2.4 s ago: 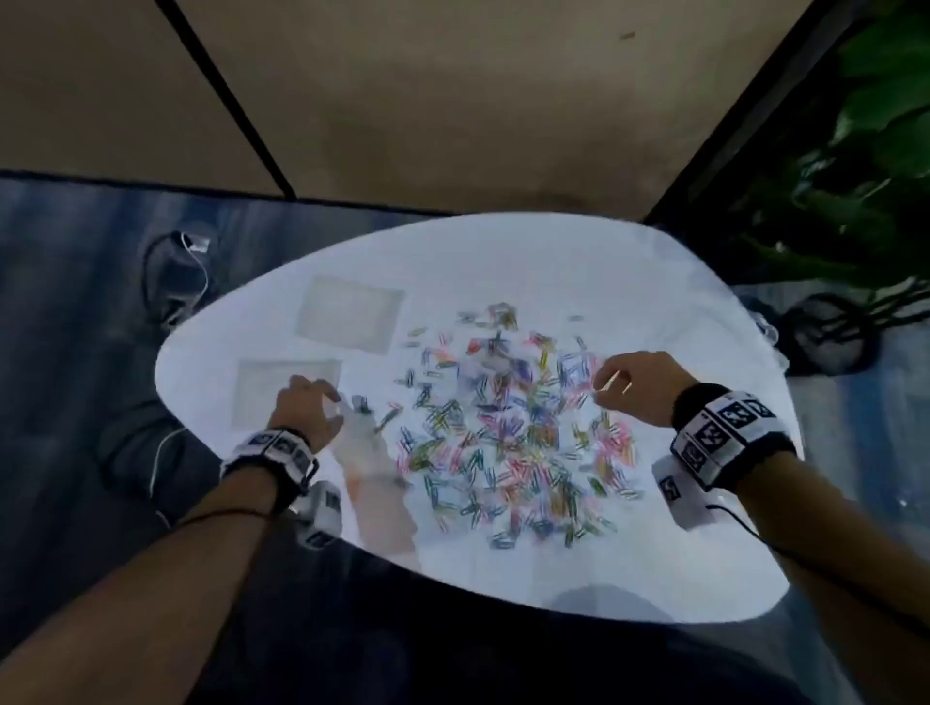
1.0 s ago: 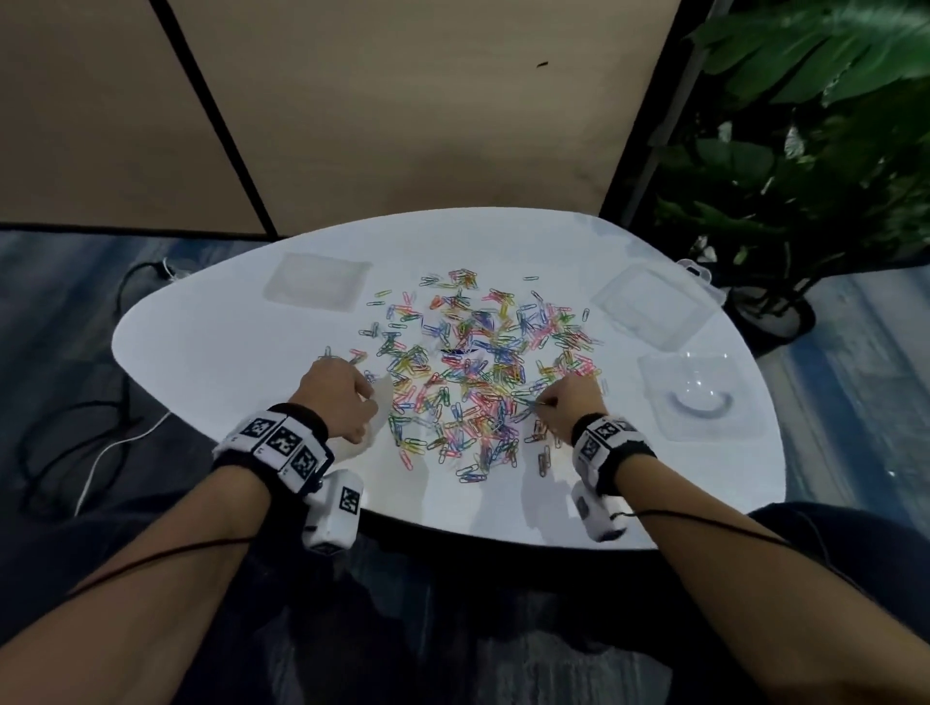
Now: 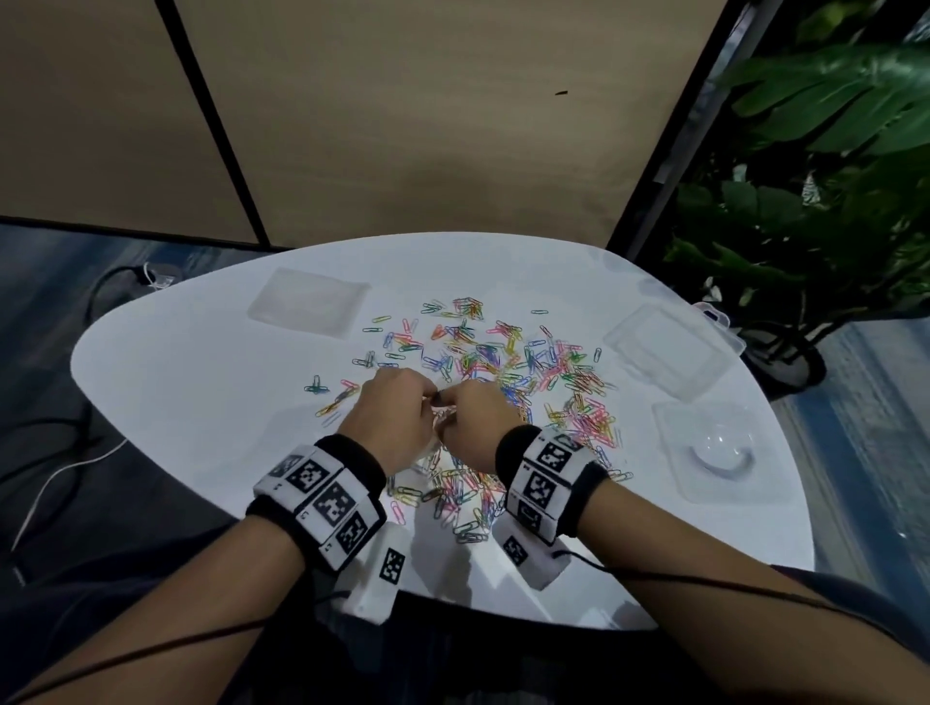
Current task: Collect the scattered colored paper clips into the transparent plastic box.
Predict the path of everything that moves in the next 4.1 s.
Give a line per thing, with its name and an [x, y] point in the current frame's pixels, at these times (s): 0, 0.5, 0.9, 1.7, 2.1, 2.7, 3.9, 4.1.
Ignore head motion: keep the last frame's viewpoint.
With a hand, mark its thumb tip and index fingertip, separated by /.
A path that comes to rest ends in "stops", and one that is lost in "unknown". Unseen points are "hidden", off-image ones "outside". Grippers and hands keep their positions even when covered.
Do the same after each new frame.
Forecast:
small clear plastic bag: [424, 433] [432, 417] [426, 424] [434, 440] [434, 453] [424, 429] [426, 435] [414, 449]
left hand: [419, 405]/[438, 413] [415, 404]/[426, 396] [410, 413]/[418, 415] [431, 414]/[437, 422] [437, 418]/[443, 425] [406, 416]/[416, 426] stops
right hand: [451, 418]/[431, 409] [581, 490]/[602, 430] [561, 506]/[552, 463] [457, 419]/[457, 413] [448, 436]/[434, 444] [574, 552]/[582, 477] [448, 429]/[445, 422] [438, 429]/[426, 414]

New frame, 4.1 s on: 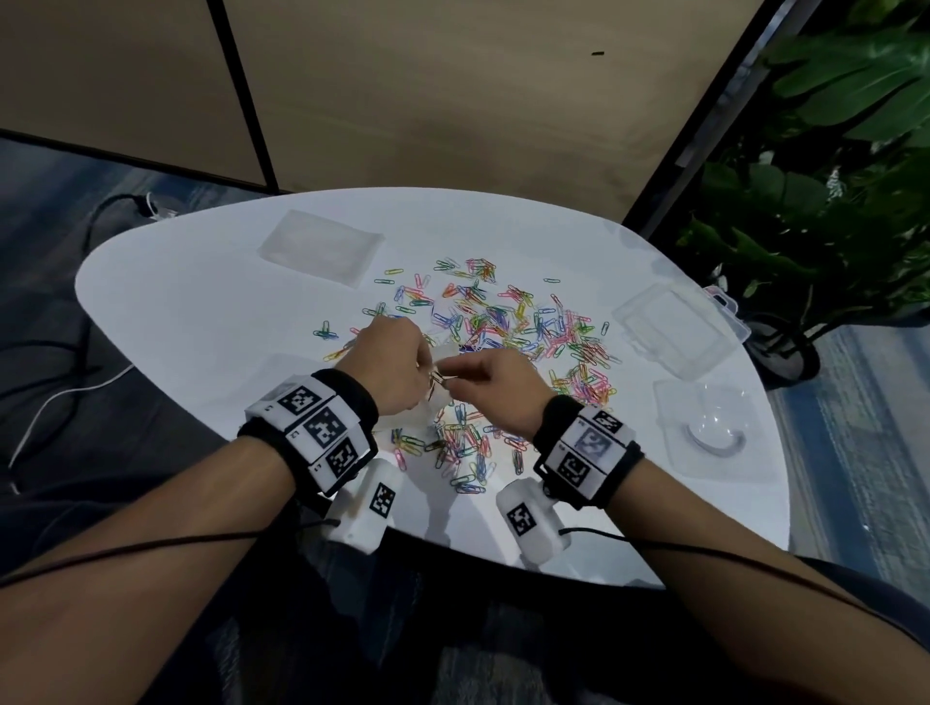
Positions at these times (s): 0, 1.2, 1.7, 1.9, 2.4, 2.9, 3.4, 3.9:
small clear plastic bag: [426, 398] [431, 373] [422, 395] [419, 387] [412, 373] [414, 376] [420, 385] [408, 399]
left hand: [424, 368]/[433, 378] [418, 360]/[429, 363] [429, 363]/[436, 368] [413, 360]/[427, 364] [397, 350]/[410, 356] [397, 354]/[410, 357] [416, 359]/[429, 373] [416, 348]/[428, 348]
right hand: [450, 381]/[438, 367] [490, 346]/[479, 343] [439, 381]/[437, 379] [457, 365]/[444, 358] [468, 486]/[483, 405] [495, 404]/[495, 404] [448, 353]/[447, 350] [440, 368]/[423, 373]

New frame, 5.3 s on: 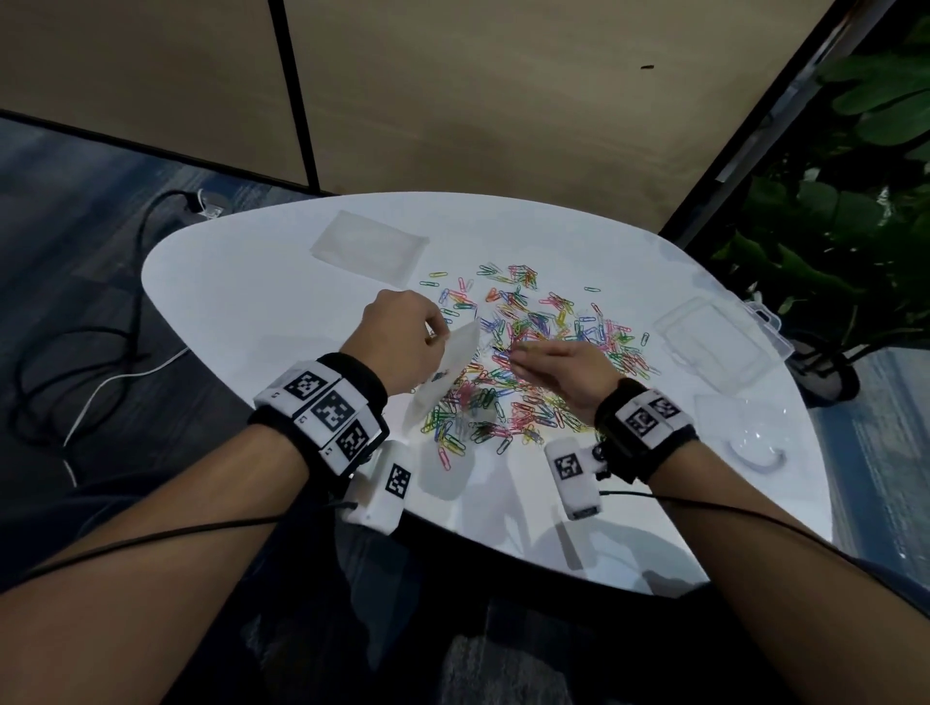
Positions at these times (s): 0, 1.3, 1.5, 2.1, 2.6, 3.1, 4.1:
small clear plastic bag: [448, 363] [374, 359] [372, 365] [398, 365] [375, 385] [302, 319] [326, 336]
small bunch of green paper clips: [372, 329] [372, 329] [372, 329] [372, 329] [372, 329] [372, 329] [414, 287]
left hand: [446, 332]/[447, 339] [356, 329]/[366, 334] [355, 341]/[367, 343] [384, 350]/[397, 349] [371, 341]/[387, 339] [274, 284]/[291, 286] [303, 313]/[320, 318]
right hand: [520, 359]/[515, 351] [452, 463]/[473, 398] [471, 431]/[467, 415] [465, 337]/[456, 339] [390, 366]/[381, 355] [380, 329]/[366, 314] [421, 287]/[418, 283]

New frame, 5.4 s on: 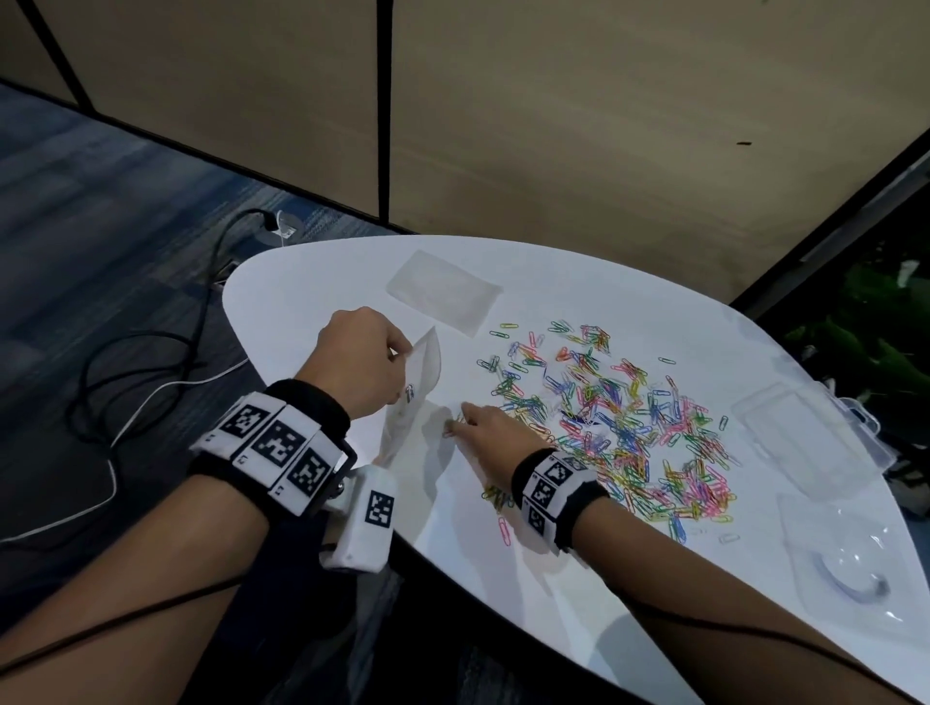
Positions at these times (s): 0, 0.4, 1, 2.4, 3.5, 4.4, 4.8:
small clear plastic bag: [411, 388] [416, 390] [422, 407] [445, 390] [445, 398] [458, 402] [429, 423]
left hand: [395, 355]/[409, 358] [397, 361]/[411, 361] [414, 369]/[432, 377] [420, 375]/[438, 380] [417, 393]/[440, 390] [433, 384]/[454, 387] [424, 380]/[445, 387]
right hand: [485, 453]/[455, 426] [506, 417]/[502, 413] [433, 395]/[423, 387] [518, 366]/[514, 357] [528, 477]/[491, 461] [489, 359]/[486, 355] [442, 403]/[432, 396]

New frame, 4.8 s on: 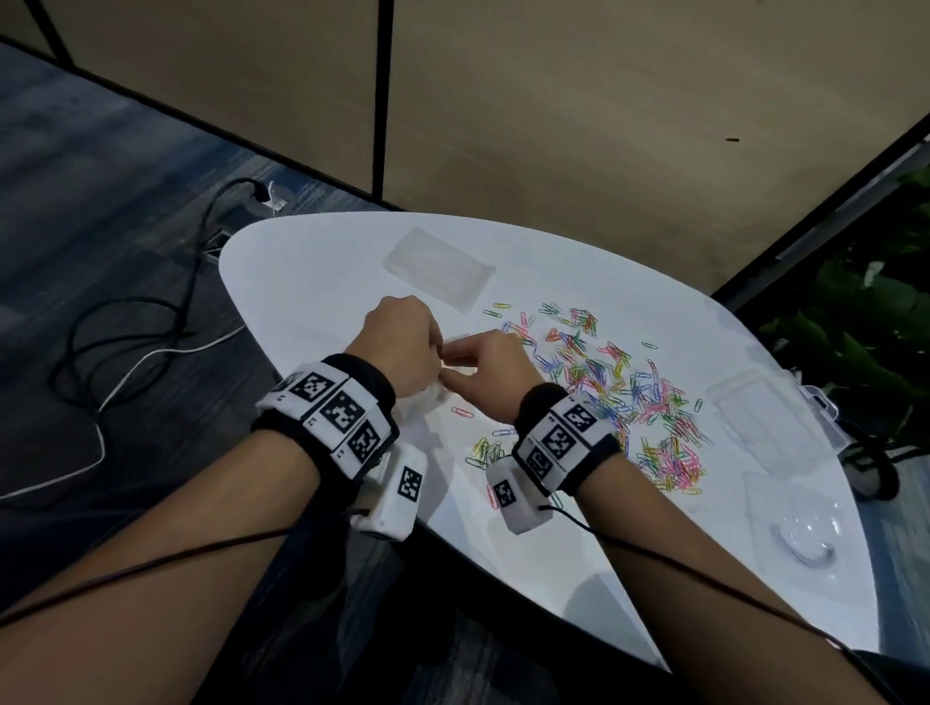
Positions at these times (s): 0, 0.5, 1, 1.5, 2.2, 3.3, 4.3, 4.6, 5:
small clear plastic bag: [429, 390] [439, 364] [456, 377] [499, 394] [516, 429] [507, 386] [503, 382] [501, 386] [505, 392]
left hand: [426, 348]/[444, 356] [413, 350]/[434, 357] [433, 367]/[451, 372] [468, 386]/[486, 404] [523, 387]/[530, 390] [486, 364]/[505, 369] [483, 362]/[500, 365] [483, 372]/[500, 374] [490, 374]/[505, 375]
right hand: [441, 372]/[431, 366] [476, 468]/[458, 431] [536, 484]/[518, 467] [549, 405]/[548, 390] [515, 416]/[508, 417] [582, 435]/[578, 432] [535, 470]/[504, 449] [565, 521]/[535, 451] [568, 459]/[556, 456]

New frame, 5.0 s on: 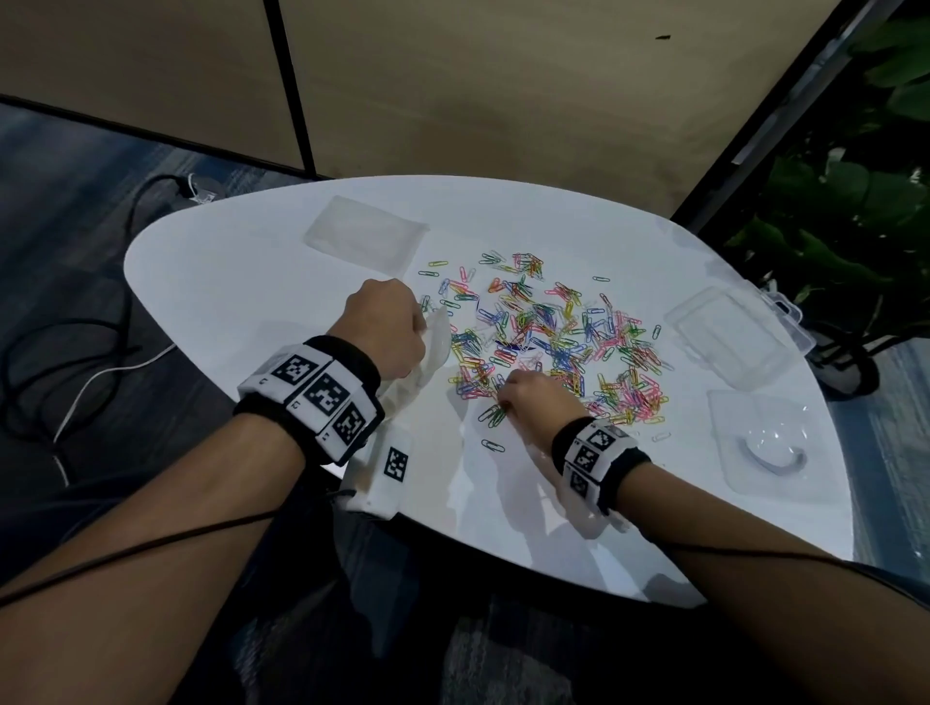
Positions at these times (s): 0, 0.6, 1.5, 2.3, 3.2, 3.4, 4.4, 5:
small clear plastic bag: [426, 353] [439, 361] [424, 352] [431, 353] [425, 374] [426, 351] [431, 358] [435, 383]
left hand: [405, 337]/[425, 336] [421, 340]/[440, 342] [397, 332]/[417, 331] [406, 335]/[426, 339] [417, 329]/[433, 330] [398, 329]/[419, 336] [406, 343]/[424, 346] [434, 353]/[445, 355]
right hand: [521, 410]/[509, 409] [471, 334]/[467, 330] [476, 324]/[463, 325] [508, 341]/[506, 333] [455, 337]/[433, 342] [502, 337]/[482, 334] [527, 389]/[520, 393] [454, 350]/[444, 354]

